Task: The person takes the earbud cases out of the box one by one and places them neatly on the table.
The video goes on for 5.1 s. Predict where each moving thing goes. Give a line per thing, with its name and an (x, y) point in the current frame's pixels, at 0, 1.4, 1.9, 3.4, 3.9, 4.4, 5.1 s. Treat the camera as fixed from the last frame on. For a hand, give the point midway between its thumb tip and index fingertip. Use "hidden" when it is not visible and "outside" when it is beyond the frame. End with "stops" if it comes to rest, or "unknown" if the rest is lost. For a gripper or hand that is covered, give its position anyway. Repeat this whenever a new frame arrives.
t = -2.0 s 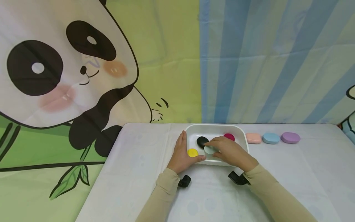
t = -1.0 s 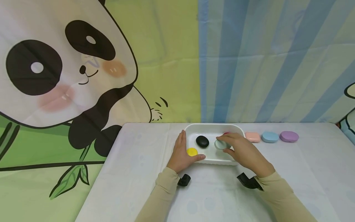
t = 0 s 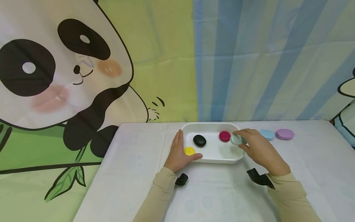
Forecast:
mint green earbud case: (237, 139) (250, 140) (249, 144) stops
right hand: (236, 141) (248, 141) (247, 145) (244, 140) (229, 140) (215, 139) (201, 141)

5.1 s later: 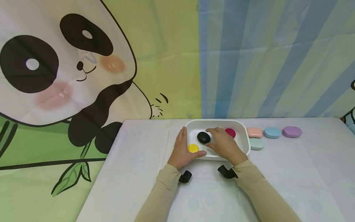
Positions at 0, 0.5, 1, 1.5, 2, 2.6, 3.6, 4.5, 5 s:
black oval earbud case: (204, 138) (203, 137) (203, 138) (203, 139) (204, 137) (212, 137) (225, 139) (243, 140) (254, 141)
right hand: (205, 139) (200, 140) (199, 139) (200, 140) (201, 138) (208, 137) (221, 140) (241, 141) (251, 142)

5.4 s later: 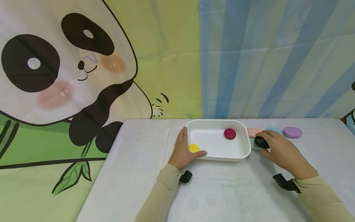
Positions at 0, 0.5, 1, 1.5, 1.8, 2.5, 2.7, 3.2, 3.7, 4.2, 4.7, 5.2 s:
black oval earbud case: (262, 142) (269, 144) (273, 146) (274, 146) stops
right hand: (260, 144) (266, 145) (271, 147) (272, 147) (268, 143) (248, 137) (242, 136) (232, 133) (224, 135) (224, 137) stops

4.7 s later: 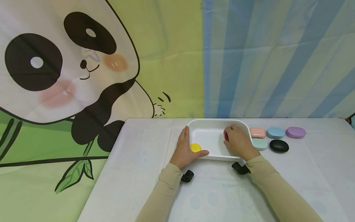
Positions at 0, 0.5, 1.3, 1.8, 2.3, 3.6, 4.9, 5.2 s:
crimson round earbud case: (227, 136) (226, 138) (228, 138) (236, 136) (245, 136) (280, 141) (298, 147) (298, 147)
right hand: (225, 139) (226, 138) (224, 139) (232, 139) (241, 138) (277, 143) (298, 149) (298, 149)

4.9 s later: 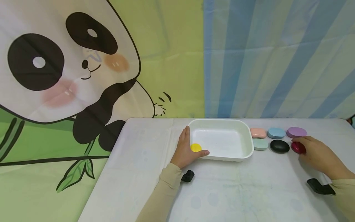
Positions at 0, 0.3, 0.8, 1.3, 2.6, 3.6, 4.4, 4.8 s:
right hand: (299, 149) (298, 149) (288, 142) (269, 138) (211, 141) (192, 148) (193, 149) (196, 148)

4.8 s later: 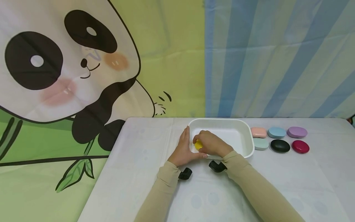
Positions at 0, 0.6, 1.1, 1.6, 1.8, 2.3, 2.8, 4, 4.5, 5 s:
yellow round earbud case: (199, 145) (205, 142) (215, 140) (227, 138) (234, 139) (248, 141) (260, 146) (261, 157) (259, 161) (259, 161)
right hand: (196, 147) (203, 143) (211, 141) (224, 141) (230, 142) (244, 144) (256, 149) (257, 160) stops

